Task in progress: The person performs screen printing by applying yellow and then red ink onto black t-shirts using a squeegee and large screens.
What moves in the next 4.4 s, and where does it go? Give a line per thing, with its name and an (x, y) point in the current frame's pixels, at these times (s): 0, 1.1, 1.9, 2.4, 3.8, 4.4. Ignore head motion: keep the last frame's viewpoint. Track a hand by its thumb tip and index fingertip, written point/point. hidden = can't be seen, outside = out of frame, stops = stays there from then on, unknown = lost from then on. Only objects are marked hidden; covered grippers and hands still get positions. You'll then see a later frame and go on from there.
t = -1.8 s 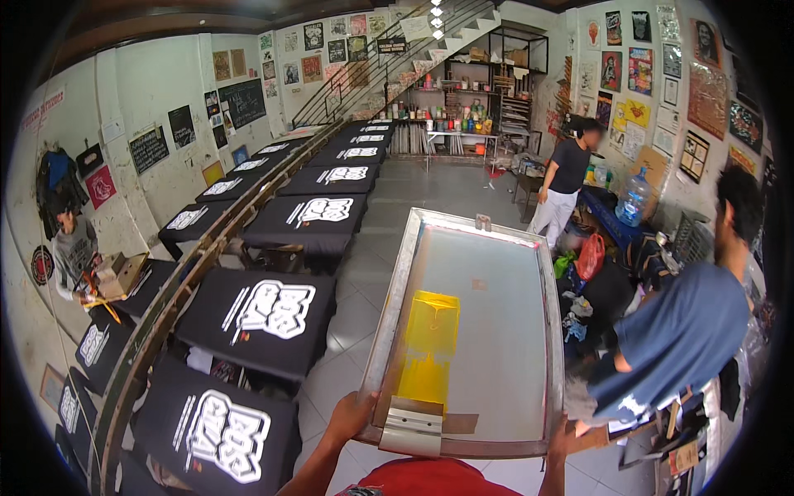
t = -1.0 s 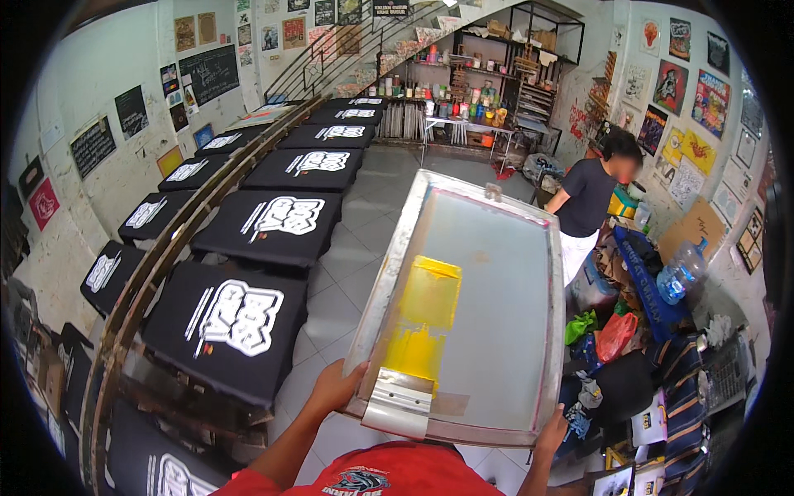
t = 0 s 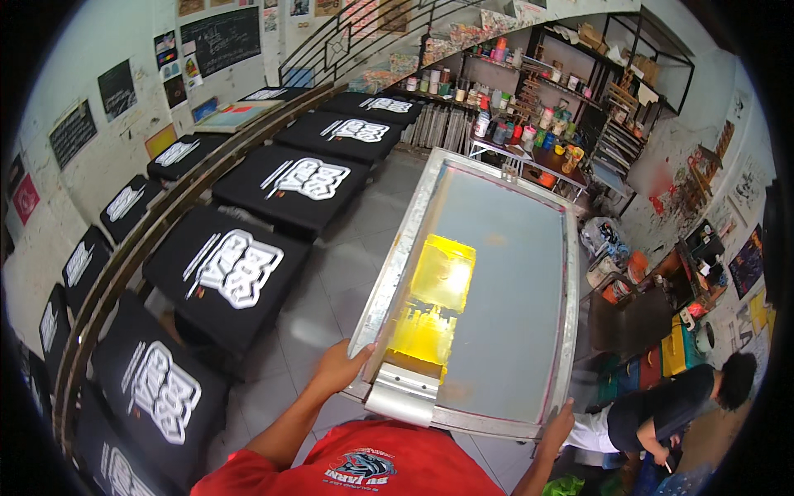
metal printing screen with yellow ink: (478, 291) (464, 110) (424, 86) (395, 83) (367, 77) (351, 71)
metal squeegee with yellow ink: (404, 392) (457, 154) (439, 116) (423, 106) (399, 88) (376, 83)
left hand: (371, 348)/(360, 351) (436, 126)/(427, 136) (421, 97)/(415, 106) (407, 90)/(402, 100) (387, 82)/(384, 89) (364, 80)/(362, 86)
right hand: (572, 402)/(555, 411) (534, 146)/(534, 159) (481, 94)/(482, 102) (449, 81)/(451, 85) (402, 73)/(403, 79) (383, 64)/(384, 70)

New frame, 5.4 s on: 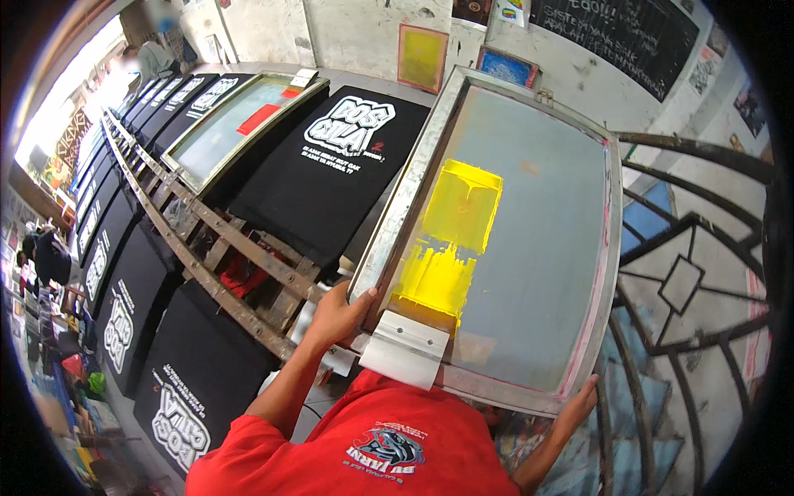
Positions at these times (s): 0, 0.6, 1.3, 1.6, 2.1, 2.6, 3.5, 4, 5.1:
metal printing screen with yellow ink: (502, 236) (494, 119) (412, 46) (368, 50) (354, 66) (386, 105) (350, 127) (350, 138) (347, 140)
metal squeegee with yellow ink: (406, 348) (475, 234) (455, 131) (439, 118) (446, 101) (456, 116) (423, 141) (419, 141) (425, 141)
left hand: (374, 290)/(363, 292) (431, 159)/(416, 175) (417, 93)/(412, 106) (409, 98)/(404, 109) (447, 95)/(444, 107) (477, 108)/(477, 121) (445, 137)/(448, 144) (440, 138)/(447, 148) (447, 149)/(450, 156)
right hand: (596, 375)/(587, 375) (609, 208)/(607, 221) (513, 58)/(514, 69) (455, 38)/(455, 48) (382, 36)/(388, 44) (353, 72)/(359, 80) (319, 93)/(328, 101) (318, 97)/(325, 104) (335, 91)/(329, 98)

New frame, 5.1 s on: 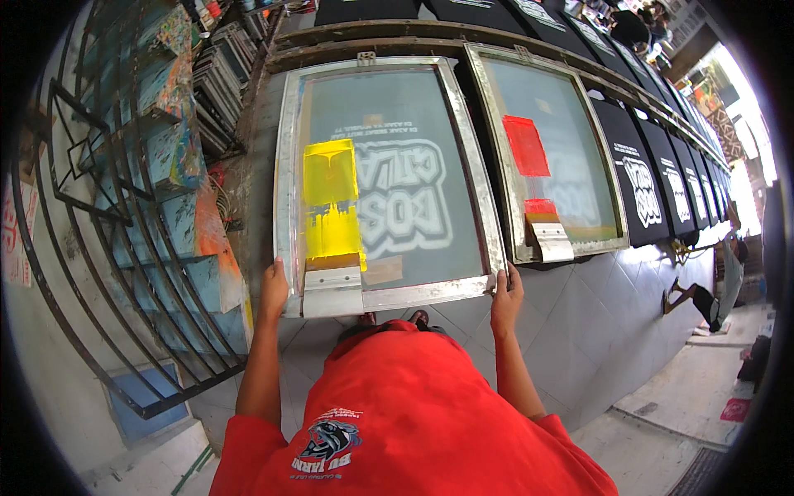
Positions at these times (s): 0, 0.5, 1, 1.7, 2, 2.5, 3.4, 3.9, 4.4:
metal printing screen with yellow ink: (385, 177) (384, 180) (377, 177) (373, 174) stops
metal squeegee with yellow ink: (333, 289) (333, 290) (338, 289) (345, 281) (348, 272) (346, 269) (337, 193) (331, 161) (333, 161)
left hand: (277, 256)/(286, 271) (278, 257)/(286, 271) (282, 273)/(284, 274) (297, 274)/(296, 276) stops
right hand: (501, 272)/(504, 263) (503, 265)/(494, 276) (457, 308)/(473, 283) (346, 296)/(338, 281) (355, 275)/(346, 264) (347, 274)/(339, 266) (344, 190)/(338, 188) (340, 166)/(335, 161) (341, 161)/(337, 159)

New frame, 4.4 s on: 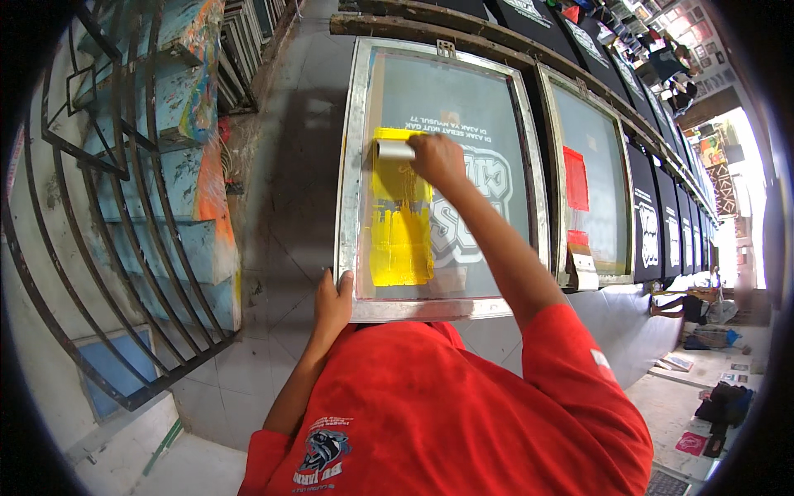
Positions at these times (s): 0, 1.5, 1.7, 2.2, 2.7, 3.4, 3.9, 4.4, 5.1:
metal printing screen with yellow ink: (440, 174) (456, 173) (469, 183) (462, 177) (456, 176) (466, 155) (461, 159) (468, 146) (468, 146)
metal squeegee with yellow ink: (402, 150) (394, 288) (394, 288) (389, 284) (391, 286) (396, 268) (396, 265) (420, 272) (420, 272)
left hand: (348, 273)/(342, 273) (333, 258)/(330, 252) (329, 258)/(327, 252) (329, 258)/(327, 254) (328, 259)/(326, 256) (327, 238)/(325, 234) (321, 231)/(311, 227) (437, 261)/(423, 246) (552, 258)/(543, 245)
right hand: (418, 154)/(413, 150) (434, 316)/(451, 283) (520, 303)/(542, 293) (530, 286)/(520, 285) (533, 283)/(520, 286) (535, 270)/(523, 276) (533, 269)/(519, 275) (574, 335)/(563, 330) (631, 291)/(623, 287)

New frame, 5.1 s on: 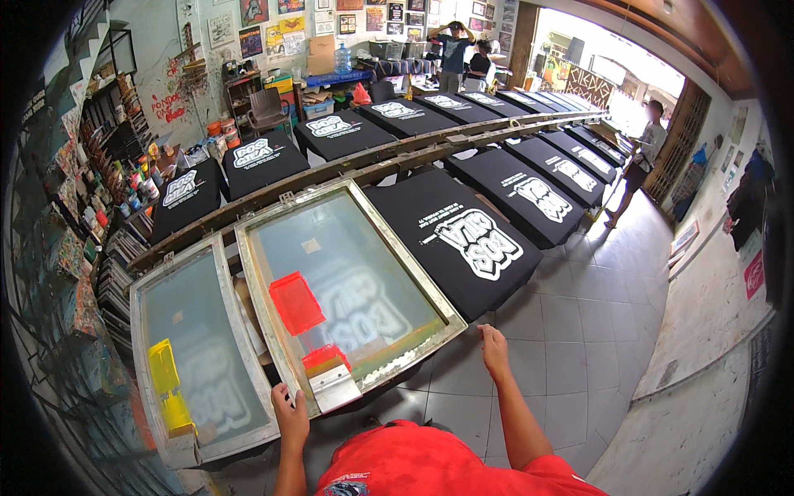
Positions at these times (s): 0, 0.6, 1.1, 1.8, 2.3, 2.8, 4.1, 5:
metal printing screen with red ink: (341, 289) (344, 285) (341, 285) (342, 285) (343, 284) (342, 286) (335, 291) (353, 316)
metal squeegee with red ink: (334, 387) (334, 387) (334, 387) (332, 387) (333, 386) (334, 384) (332, 392) (353, 421)
left hand: (299, 393)/(286, 386) (285, 391)/(275, 389) (286, 394)/(277, 394) (289, 394)/(280, 392) (285, 384)/(277, 381) (291, 331)/(259, 290) (290, 389)/(286, 394) (300, 425)/(310, 432)
right hand: (486, 326)/(477, 328) (469, 308)/(465, 308) (464, 309)/(460, 308) (458, 314)/(454, 312) (457, 316)/(455, 314) (462, 319)/(460, 314) (444, 300)/(444, 311) (467, 312)/(466, 327)

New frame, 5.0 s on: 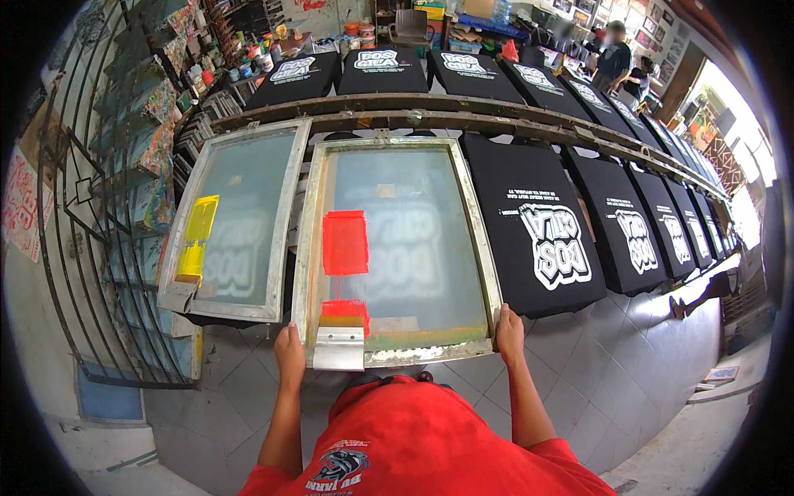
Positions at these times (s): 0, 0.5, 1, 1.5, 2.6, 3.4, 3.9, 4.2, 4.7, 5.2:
metal printing screen with yellow ink: (236, 221) (236, 221) (236, 221) (236, 221) (236, 221) (249, 227) (239, 225) (236, 223) (219, 223) (197, 226)
metal printing screen with red ink: (397, 248) (388, 237) (388, 238) (386, 235) (383, 235) (366, 231) stops
metal squeegee with red ink: (339, 346) (337, 330) (334, 332) (330, 328) (336, 328) (357, 328) stops
left hand: (290, 323)/(297, 335) (288, 306)/(296, 320) (286, 309)/(292, 324) (283, 302)/(289, 315) (292, 309)/(290, 306) (156, 292)/(161, 296) (175, 280)/(181, 290) (174, 280)/(179, 291) (167, 278)/(174, 288) (155, 280)/(156, 279)
right hand: (505, 304)/(497, 318) (503, 292)/(495, 310) (501, 292)/(493, 309) (501, 292)/(489, 310) (500, 292)/(482, 300) (295, 321)/(306, 303) (280, 291)/(301, 273) (279, 278)/(300, 265) (265, 275)/(285, 261) (255, 312)/(270, 292)

